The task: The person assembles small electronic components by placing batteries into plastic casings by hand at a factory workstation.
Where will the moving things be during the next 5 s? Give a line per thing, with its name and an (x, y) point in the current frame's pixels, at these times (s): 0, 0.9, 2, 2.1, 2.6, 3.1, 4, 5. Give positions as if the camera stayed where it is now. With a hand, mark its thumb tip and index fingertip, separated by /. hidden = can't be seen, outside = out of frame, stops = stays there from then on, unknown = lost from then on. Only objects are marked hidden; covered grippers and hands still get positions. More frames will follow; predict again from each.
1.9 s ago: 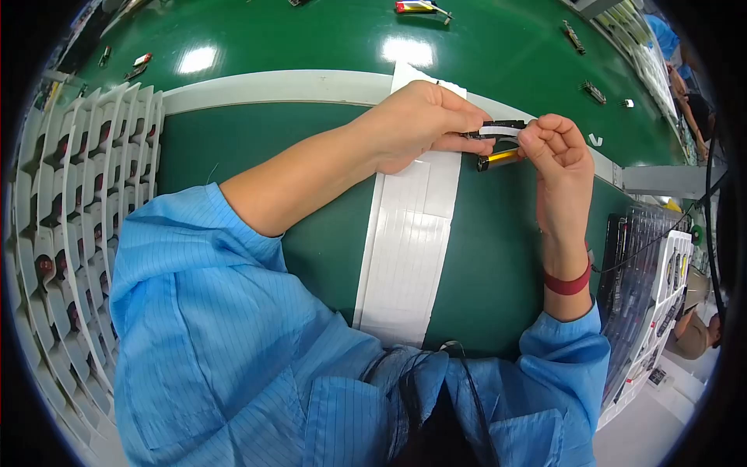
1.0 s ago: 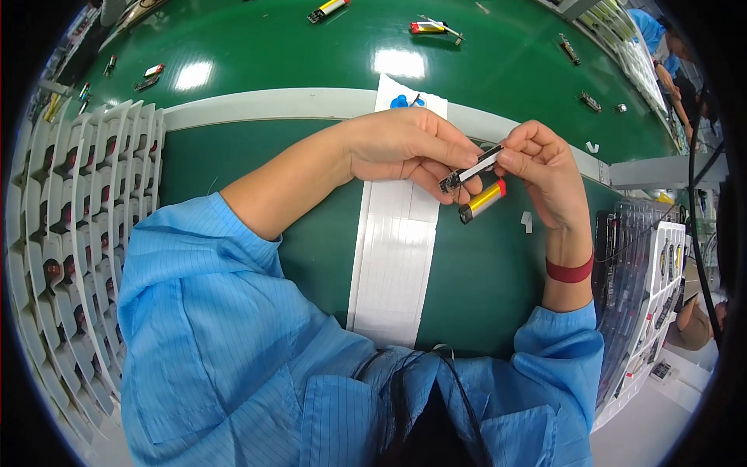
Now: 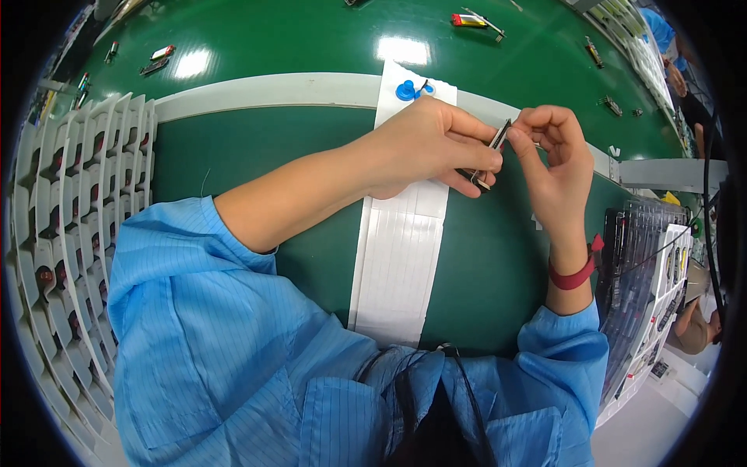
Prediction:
circuit board with wired battery: (490, 158) (508, 131) (511, 137) (504, 139) (506, 150) (561, 100) hidden (593, 126)
circuit board with wired battery: (474, 21) (474, 21) (474, 21) (474, 21) (474, 21) (474, 21) (571, 46) (424, 66)
left hand: (501, 156)/(507, 156) (484, 119)/(500, 116) (496, 151)/(501, 135) (489, 175)/(496, 154) (510, 177)/(521, 173) (460, 16)/(454, 6) (542, 26)/(534, 24) (413, 50)/(416, 43)
right hand: (516, 131)/(527, 115) (525, 131)/(526, 89) (507, 122)/(528, 103) (497, 130)/(523, 109) (520, 128)/(516, 101) (567, 92)/(568, 89) (577, 96)/(577, 92) (436, 312)/(427, 306)

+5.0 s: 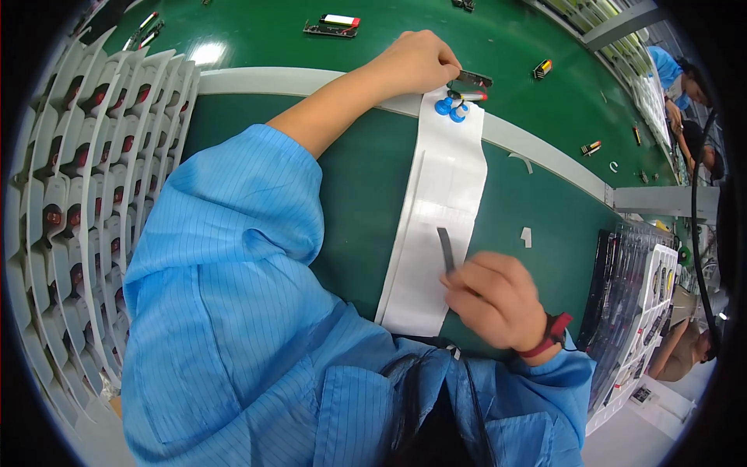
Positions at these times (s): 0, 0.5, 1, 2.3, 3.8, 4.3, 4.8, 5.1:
circuit board with wired battery: (469, 86) (525, 112) (524, 121) (525, 127) (531, 125) (537, 122) (528, 131) (533, 137)
white-backed adhesive strip: (446, 250) (528, 103) (522, 118) (520, 123) hidden hidden hidden hidden
left hand: (452, 71)/(453, 65) (504, 102)/(505, 102) (502, 104)/(510, 111) (507, 120)/(510, 122) (520, 133)/(524, 136) (513, 117)/(525, 124) (507, 132)/(513, 134) (514, 144)/(516, 139)
right hand: (461, 298)/(457, 290) (557, 115)/(562, 106) (550, 122)/(557, 111) (541, 123)/(556, 117) (548, 129)/(561, 117) (544, 126)/(529, 103) (540, 128)/(532, 108) (538, 133)/(540, 116)

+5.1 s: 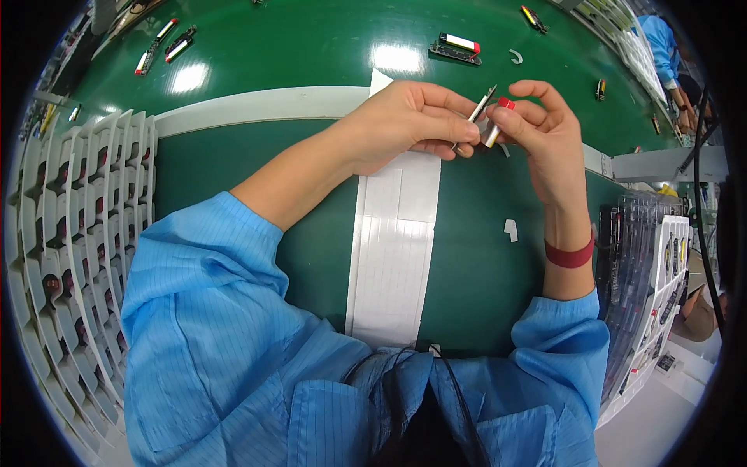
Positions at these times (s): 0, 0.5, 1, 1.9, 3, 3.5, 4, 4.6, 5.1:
circuit board with wired battery: (486, 120) (488, 117) (483, 119) (492, 124) (489, 126) (478, 132) (471, 140) (485, 127) (498, 108)
left hand: (474, 128)/(480, 121) (476, 131)/(482, 113) (477, 134)/(487, 122) (478, 137)/(488, 127) (481, 139)/(488, 127) (482, 166)/(480, 153) (477, 172)/(469, 165) (468, 151)/(471, 133) (478, 128)/(482, 94)
right hand: (502, 111)/(504, 90) (489, 107)/(513, 102) (491, 104)/(514, 104) (499, 115)/(524, 105) (491, 110)/(524, 106) (484, 109)/(515, 112) (481, 112)/(503, 113) (500, 102)/(498, 106) (515, 94)/(520, 86)

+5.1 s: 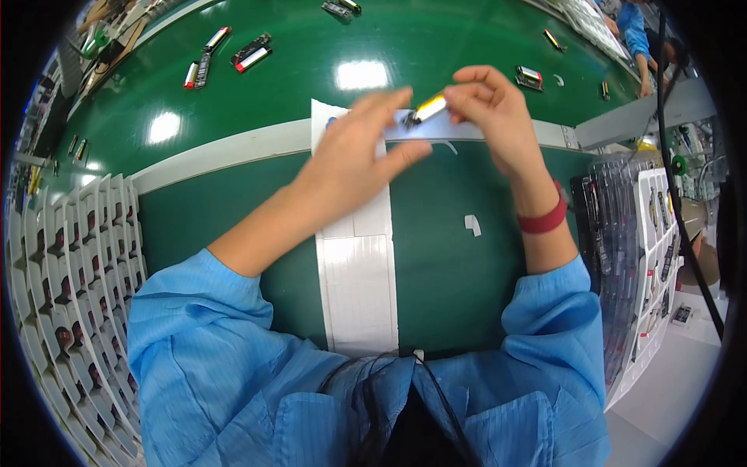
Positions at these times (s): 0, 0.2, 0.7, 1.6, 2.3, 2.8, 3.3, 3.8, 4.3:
circuit board with wired battery: (427, 110) (452, 105) (513, 96) stops
circuit board with wired battery: (529, 78) (529, 78) (567, 77) (406, 82) (406, 74) (413, 108) (416, 110) (422, 108) (426, 108)
white-backed adhesive strip: hidden hidden hidden hidden (353, 256) (426, 97) (427, 101) stops
left hand: (416, 133)/(414, 99) (509, 73)/(501, 60) (524, 54)/(527, 45) (373, 69)/(386, 63) (382, 71)/(376, 63) (389, 87)/(406, 92) (395, 94)/(414, 99) (403, 102)/(416, 102) (406, 108)/(420, 102)
right hand: (451, 90)/(457, 81) (490, 91)/(500, 78) (478, 133)/(479, 128) (360, 205)/(349, 182) (376, 289)/(367, 281) (456, 85)/(468, 68) (456, 90)/(465, 73) (448, 94)/(466, 75) (447, 93)/(466, 74)

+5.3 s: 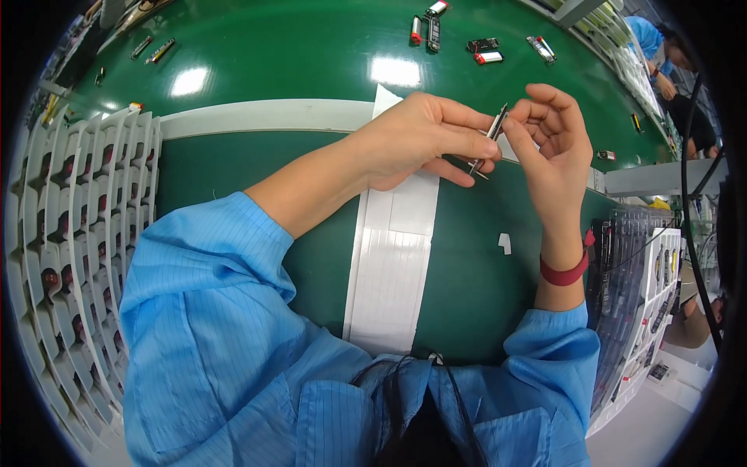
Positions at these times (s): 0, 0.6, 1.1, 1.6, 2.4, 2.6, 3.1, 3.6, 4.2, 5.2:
circuit board with wired battery: (490, 140) (499, 114) (488, 122) (496, 131) (487, 130) (480, 100) hidden hidden hidden (456, 66)
circuit board with wired battery: (425, 33) (425, 33) (425, 33) (425, 33) (425, 33) (425, 33) (425, 33) (502, 62) (475, 74) (473, 132)
left hand: (496, 144)/(499, 134) (489, 104)/(509, 107) (475, 110)/(488, 107) (483, 137)/(486, 115) (485, 155)/(488, 128) (460, 109)/(464, 90) (463, 36)/(486, 21) (491, 50)/(489, 50) (462, 62)/(468, 60) (468, 106)/(467, 95)
right hand: (513, 119)/(529, 92) (553, 115)/(562, 96) (515, 123)/(506, 90) (505, 118)/(515, 101) (494, 120)/(512, 105) (485, 117)/(493, 107) (472, 139)/(473, 139) (474, 144)/(475, 140) (402, 207)/(392, 188) (506, 117)/(539, 76)

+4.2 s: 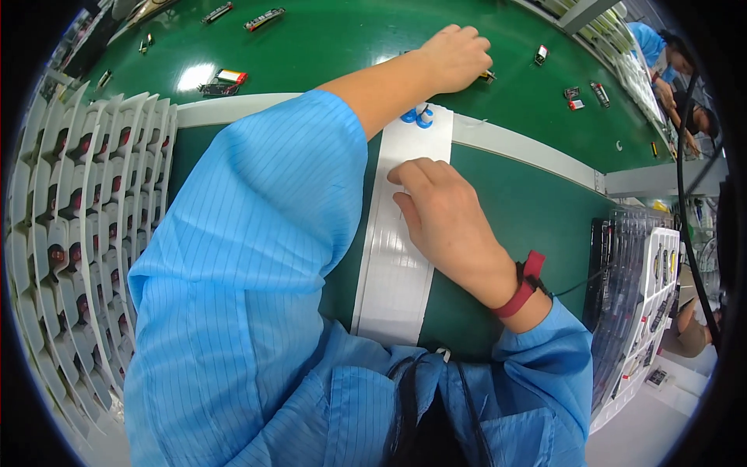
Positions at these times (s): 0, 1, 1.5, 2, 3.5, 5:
circuit board with wired battery: (484, 76) (482, 124) (431, 208) (424, 195) (455, 154) (466, 170)
white-backed adhesive strip: hidden hidden hidden hidden (457, 145) (475, 144)
small piece of white backing paper: hidden (508, 76) (458, 145) (459, 133) (469, 123) hidden
left hand: (471, 65)/(477, 64) (477, 105)/(476, 95) (418, 189)/(429, 189) (407, 171)/(412, 174) (441, 145)/(450, 144) (470, 153)/(476, 171)
right hand: (413, 199)/(404, 181) (513, 117)/(544, 80) (475, 145)/(463, 114) (462, 157)/(461, 126) (479, 144)/(488, 121) (487, 143)/(500, 115)

